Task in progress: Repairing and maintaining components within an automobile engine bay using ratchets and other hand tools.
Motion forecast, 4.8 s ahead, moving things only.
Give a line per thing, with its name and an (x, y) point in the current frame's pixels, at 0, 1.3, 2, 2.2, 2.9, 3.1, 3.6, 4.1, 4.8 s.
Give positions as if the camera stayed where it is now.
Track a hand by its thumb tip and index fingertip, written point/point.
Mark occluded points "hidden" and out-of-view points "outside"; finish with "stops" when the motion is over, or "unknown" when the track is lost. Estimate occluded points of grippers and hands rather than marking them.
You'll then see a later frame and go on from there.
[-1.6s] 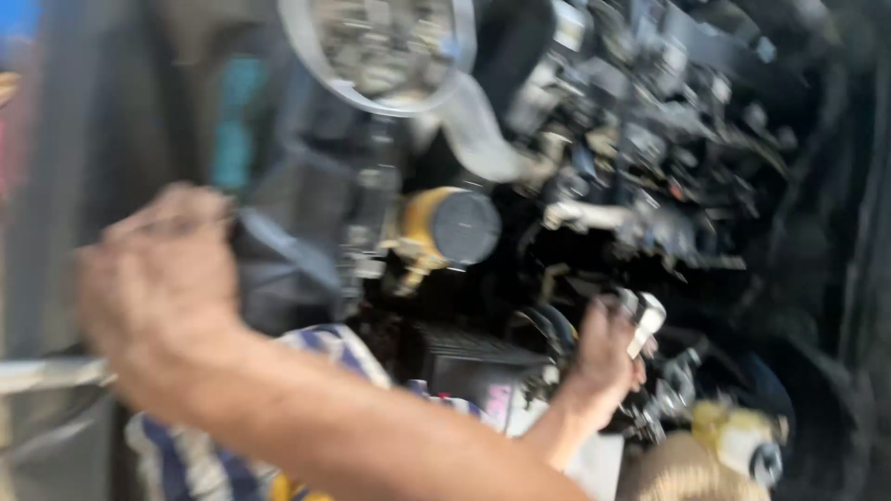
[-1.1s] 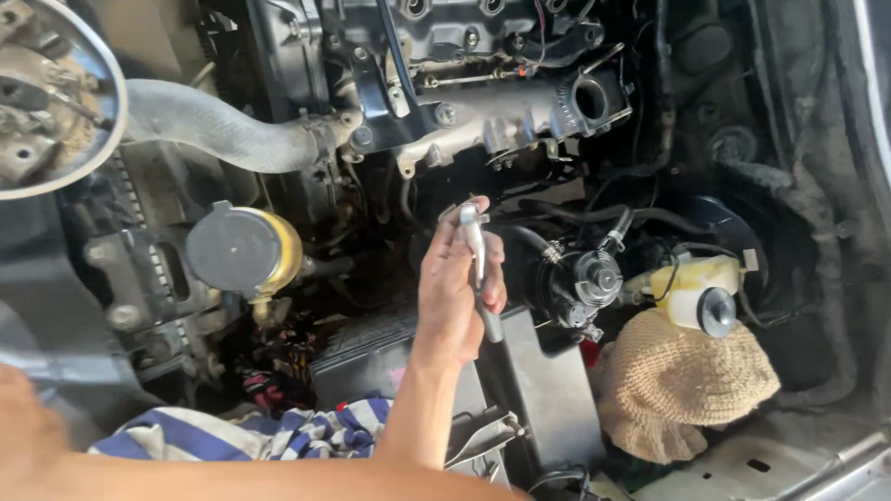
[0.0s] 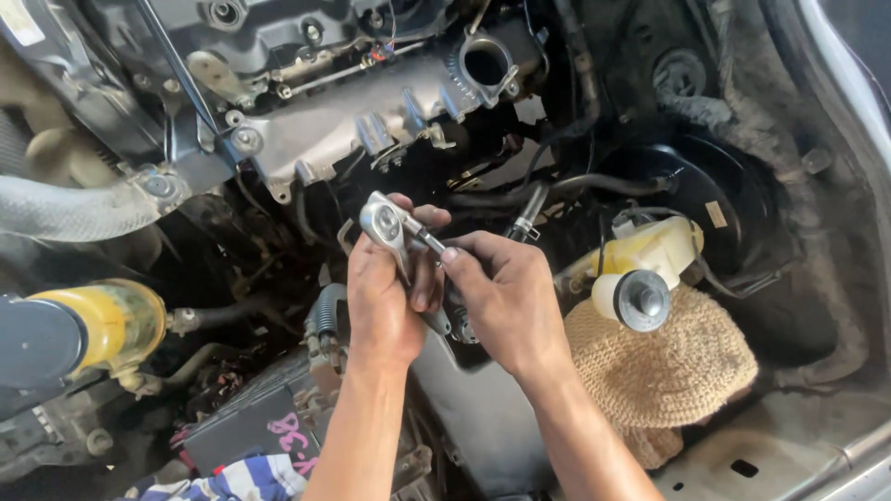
chrome ratchet wrench with extension and socket: (394, 237) (473, 279) (451, 188) (543, 192) (497, 190) (480, 187) (473, 180) (483, 188) (484, 193)
left hand: (391, 225)/(405, 203) (462, 282)/(468, 259) (416, 202)/(450, 179) (476, 130)/(493, 125) (492, 189)/(473, 191) (474, 181)/(470, 173) (449, 165)/(455, 164) (436, 195)/(440, 189) (446, 166)/(451, 174)
right hand: (451, 250)/(441, 254) (537, 231)/(508, 236) (464, 266)/(463, 218) (550, 211)/(551, 160) (530, 179)/(533, 178) (501, 184)/(501, 174) (497, 176)/(502, 168) (505, 188)/(495, 180) (507, 186)/(496, 181)

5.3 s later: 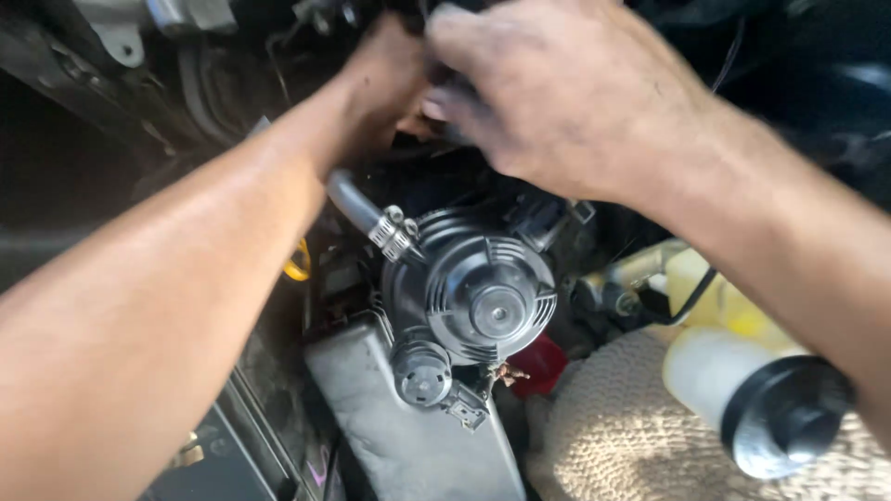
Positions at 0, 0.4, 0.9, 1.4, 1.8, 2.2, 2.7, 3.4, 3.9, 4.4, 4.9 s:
chrome ratchet wrench with extension and socket: (443, 104) (424, 100) (429, 122) (463, 112) (441, 123) (477, 128) (474, 106) (463, 124) (384, 171) (462, 113) (457, 150)
left hand: (442, 37)/(446, 44) (408, 14)/(383, 21) (416, 22)/(426, 40) (412, 50)/(447, 87) (421, 43)/(448, 90) (425, 72)/(448, 103) (414, 39)/(440, 77) (417, 37)/(448, 60) (420, 46)/(450, 68) (415, 47)/(435, 62) (475, 115)/(473, 121)
right hand: (466, 96)/(508, 71) (389, 24)/(457, 7) (395, 92)/(467, 51) (433, 81)/(496, 69) (427, 120)/(469, 115) (489, 68)/(492, 78) (537, 21)/(533, 35) (464, 81)/(517, 71) (344, 129)/(347, 121) (459, 67)/(478, 75) (390, 140)/(419, 131)

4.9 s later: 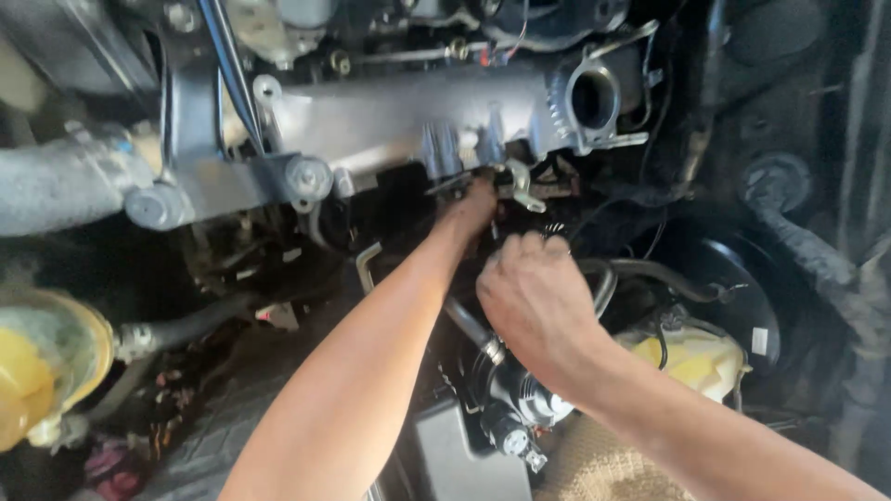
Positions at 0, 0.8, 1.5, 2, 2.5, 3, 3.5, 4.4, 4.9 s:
chrome ratchet wrench with extension and socket: (494, 253) (512, 248) (515, 245) (529, 249) (530, 250) (518, 254) (490, 250) (503, 257) (518, 248)
left hand: (486, 206)/(480, 205) (481, 179)/(476, 183) (464, 177)/(482, 188) (460, 179)/(470, 177) (463, 161)/(476, 168) (466, 174)/(476, 184) (469, 180)/(466, 183) (466, 174)/(449, 165) (486, 178)/(485, 181)
right hand: (509, 294)/(522, 287) (539, 258)/(533, 246) (559, 237)/(565, 219) (578, 242)/(584, 231) (600, 233)/(592, 214) (560, 258)/(549, 250) (517, 267)/(526, 261) (515, 271)/(545, 270) (541, 293)/(574, 279)

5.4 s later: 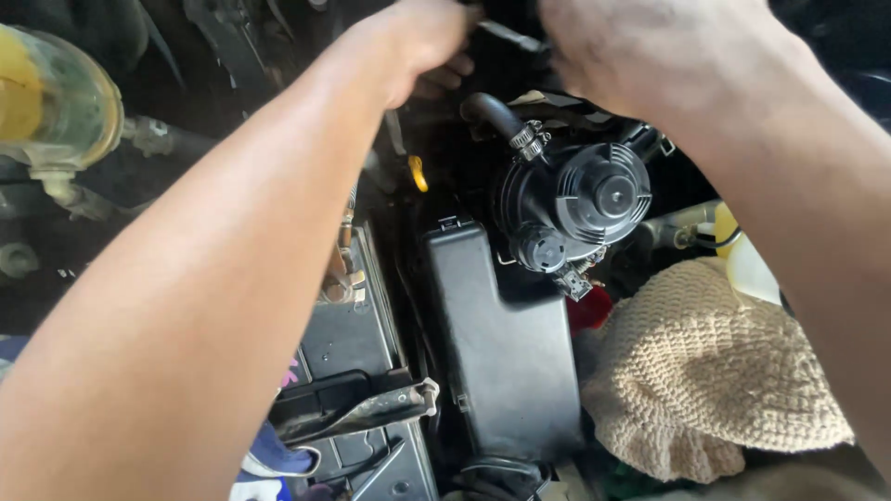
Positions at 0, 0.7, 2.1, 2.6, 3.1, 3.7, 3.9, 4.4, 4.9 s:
chrome ratchet wrench with extension and socket: (515, 38) (464, 89) (452, 100) (430, 86) (409, 72) (425, 72) (406, 76) (412, 91) (428, 81)
left hand: (479, 18)/(468, 59) (443, 94)/(431, 68) (426, 28)/(435, 34) (426, 19)/(437, 21) (428, 17)/(435, 29) (419, 11)/(431, 8) (417, 9)/(432, 9) (414, 6)/(425, 11) (410, 6)/(415, 9)
right hand: (576, 45)/(591, 18) (464, 87)/(469, 81) (452, 61)/(455, 49) (356, 95)/(368, 76) (373, 61)/(396, 48) (373, 82)/(406, 40) (360, 55)/(369, 18) (355, 95)/(376, 71) (444, 56)/(458, 21)

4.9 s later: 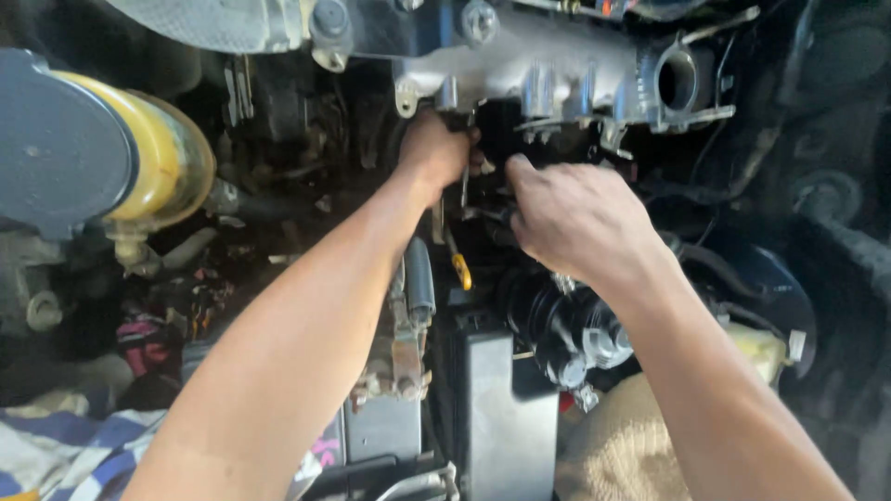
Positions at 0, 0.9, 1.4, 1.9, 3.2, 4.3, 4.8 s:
chrome ratchet wrench with extension and socket: (487, 213) (496, 216) (501, 216) (505, 217) (472, 211) (479, 190) (462, 195)
left hand: (475, 139)/(477, 139) (476, 127)/(447, 110) (487, 132)/(479, 131) (490, 133)/(479, 128) (483, 128)/(460, 128) (480, 106)/(464, 109) (494, 108)/(488, 100)
right hand: (523, 219)/(533, 186) (511, 196)/(533, 176) (457, 248)/(470, 242) (524, 221)/(536, 213) (471, 245)/(479, 227) (494, 235)/(507, 238) (423, 223)/(452, 239)

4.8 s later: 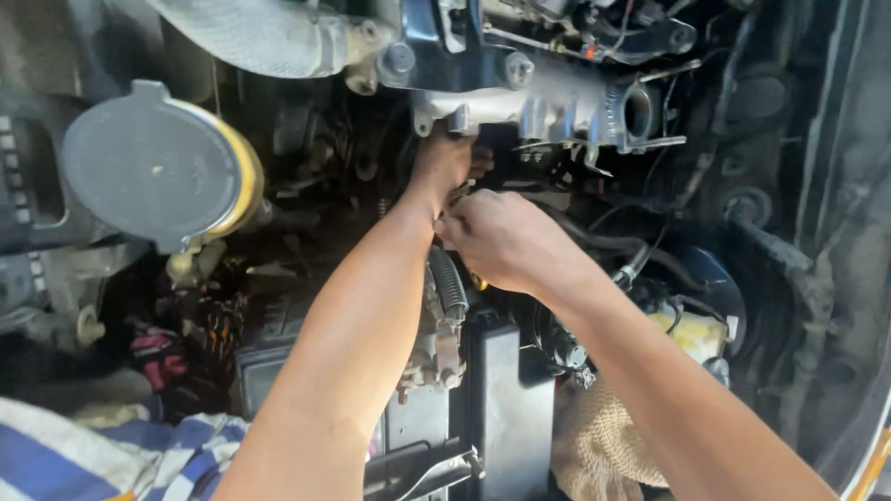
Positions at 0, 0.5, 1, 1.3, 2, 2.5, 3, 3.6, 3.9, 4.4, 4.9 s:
chrome ratchet wrench with extension and socket: (457, 199) (460, 197) (473, 173) (464, 184) (455, 200) (450, 209) (464, 204) (463, 211) (463, 214) (460, 209) (440, 203)
left hand: (479, 123)/(472, 115) (477, 124)/(474, 127) (475, 121)/(477, 135) (472, 127)/(474, 127) (475, 143)/(477, 126) (463, 151)/(462, 144) (478, 141)/(481, 147) (483, 147)/(482, 149) (477, 147)/(474, 146) (477, 129)/(475, 117) (485, 119)/(489, 140)
right hand: (441, 220)/(462, 236) (457, 238)/(477, 250) (470, 240)/(464, 236) (475, 230)/(471, 231) (460, 232)/(469, 237) (474, 233)/(478, 237) (469, 231)/(466, 233) (476, 229)/(483, 235) (477, 233)/(484, 244) (476, 226)/(473, 232) (459, 197)/(479, 205)

